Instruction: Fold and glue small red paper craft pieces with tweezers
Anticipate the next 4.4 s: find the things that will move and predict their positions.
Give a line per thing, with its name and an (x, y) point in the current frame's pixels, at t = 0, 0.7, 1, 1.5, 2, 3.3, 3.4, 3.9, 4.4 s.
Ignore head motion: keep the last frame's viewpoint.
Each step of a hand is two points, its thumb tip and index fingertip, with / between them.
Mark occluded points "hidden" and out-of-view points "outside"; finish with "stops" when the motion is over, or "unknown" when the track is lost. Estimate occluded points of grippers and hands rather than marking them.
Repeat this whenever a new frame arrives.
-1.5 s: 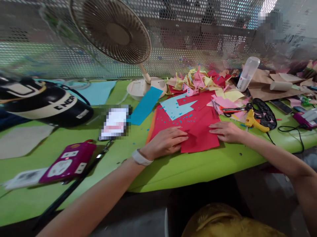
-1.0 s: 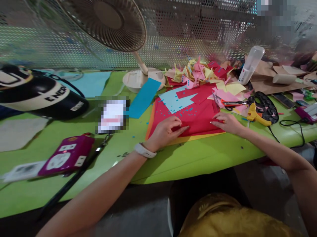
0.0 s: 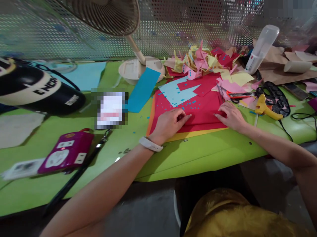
red paper sheet: (203, 113) (204, 114) (204, 114) (206, 113) (205, 113) (206, 110) (205, 110) (204, 114) (210, 112)
left hand: (192, 116)/(184, 121) (193, 118)/(184, 122) (193, 120)/(185, 119) (200, 143)/(206, 121) (198, 144)/(205, 122) (199, 144)/(205, 123) (200, 143)/(205, 123) (189, 146)/(197, 125) (204, 143)/(206, 115)
right hand: (216, 114)/(218, 114) (215, 115)/(218, 115) (216, 115)/(218, 115) (214, 115)/(217, 115) (213, 115)/(217, 114) (211, 140)/(203, 121) (213, 140)/(205, 121) (224, 140)/(215, 118) (223, 139)/(214, 119)

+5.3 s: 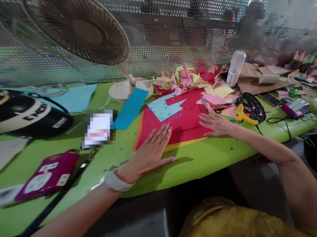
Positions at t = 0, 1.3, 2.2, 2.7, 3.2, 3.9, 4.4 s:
orange utility knife: (223, 106) (211, 113) (211, 115) (211, 118) (212, 124) (210, 124) (209, 125)
left hand: (177, 160)/(172, 129) (186, 149)/(188, 130) (182, 136)/(187, 124) (181, 134)/(187, 122) (184, 138)/(188, 123) unknown
right hand: (204, 137)/(199, 124) (212, 121)/(210, 119) (217, 118)/(216, 114) (212, 120)/(215, 117) (215, 126)/(211, 120) (213, 127)/(207, 121) (211, 129)/(207, 121)

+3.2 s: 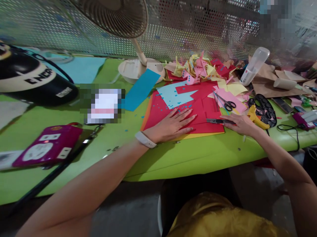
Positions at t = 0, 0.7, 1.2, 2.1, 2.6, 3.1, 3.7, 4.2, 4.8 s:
red paper sheet: (197, 113) hidden hidden (197, 114) (193, 114) stops
orange utility knife: (220, 121) (218, 121) (216, 122) (211, 124) (210, 124) (209, 123) (204, 125) (203, 125) (199, 126)
right hand: (224, 124)/(220, 117) (221, 124)/(216, 117) (220, 126)/(216, 118) (214, 127)/(210, 120) (215, 128)/(211, 121) (215, 128)/(212, 121) (212, 129)/(208, 121) (207, 128)/(207, 123) (205, 129)/(204, 123)

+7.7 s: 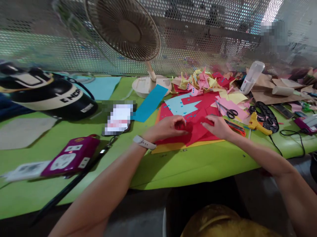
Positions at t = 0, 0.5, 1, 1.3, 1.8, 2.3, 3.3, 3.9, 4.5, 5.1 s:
red paper sheet: (197, 122) (198, 122) (198, 121) (201, 118) (199, 126) (200, 131) (198, 129) (197, 123) (201, 121) (197, 121)
small red paper strip: (201, 131) (228, 104) stops
left hand: (188, 132)/(185, 127) (193, 131)/(186, 125) (192, 132)/(186, 125) (193, 125)/(190, 122) (191, 125)/(192, 126) (192, 136)/(194, 134) (190, 132)/(184, 134) (190, 129)/(188, 127) (190, 127)/(185, 128) (189, 130)/(186, 127)
right hand: (201, 124)/(202, 120) (234, 97)/(237, 91) (201, 109)/(203, 105) (204, 103)/(206, 98) (208, 125)/(200, 123) (209, 132)/(203, 132) (205, 130)/(207, 131) (206, 126)/(206, 128) (218, 125)/(218, 125) (207, 126)/(205, 128)

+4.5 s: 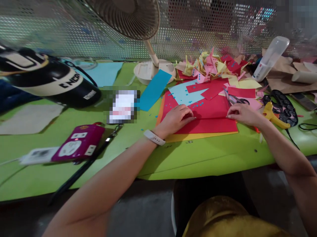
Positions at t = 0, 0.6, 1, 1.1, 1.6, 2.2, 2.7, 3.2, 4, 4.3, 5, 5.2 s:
red paper sheet: (208, 111) (204, 111) (201, 112) (201, 112) (207, 114) (207, 113) (207, 114) (211, 113) (208, 113) stops
left hand: (196, 117)/(191, 118) (195, 120)/(191, 117) (190, 117)/(185, 119) (188, 117)/(182, 119) (209, 140)/(209, 115) (217, 141)/(209, 116) (218, 142)/(209, 116) (215, 140)/(211, 115) (203, 120)/(199, 119) (203, 120)/(198, 120) (202, 118)/(191, 118) (199, 119)/(190, 118)
right hand: (226, 116)/(227, 116) (214, 116)/(212, 119) (214, 116)/(213, 119) (214, 116)/(213, 119) (213, 117)/(212, 118) (214, 117)/(214, 118) (215, 117)/(214, 118) (221, 117)/(220, 118) (216, 117)/(215, 119) stops

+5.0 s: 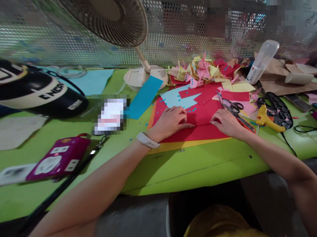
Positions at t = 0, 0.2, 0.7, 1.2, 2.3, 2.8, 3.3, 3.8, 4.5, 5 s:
red paper sheet: (201, 118) (200, 118) (197, 119) (202, 118) (202, 117) (206, 118) (202, 121) (203, 124) (203, 130) (197, 131)
left hand: (195, 124)/(184, 124) (192, 125)/(184, 124) (185, 123)/(176, 125) (209, 147)/(206, 119) unknown
right hand: (212, 121)/(212, 123) (212, 121)/(212, 123) (212, 121)/(212, 122) (212, 121)/(212, 122) (208, 121)/(209, 122) (218, 120)/(219, 122) (202, 134)/(203, 117) (200, 140)/(203, 121) (216, 139)/(219, 119) (216, 141)/(219, 119)

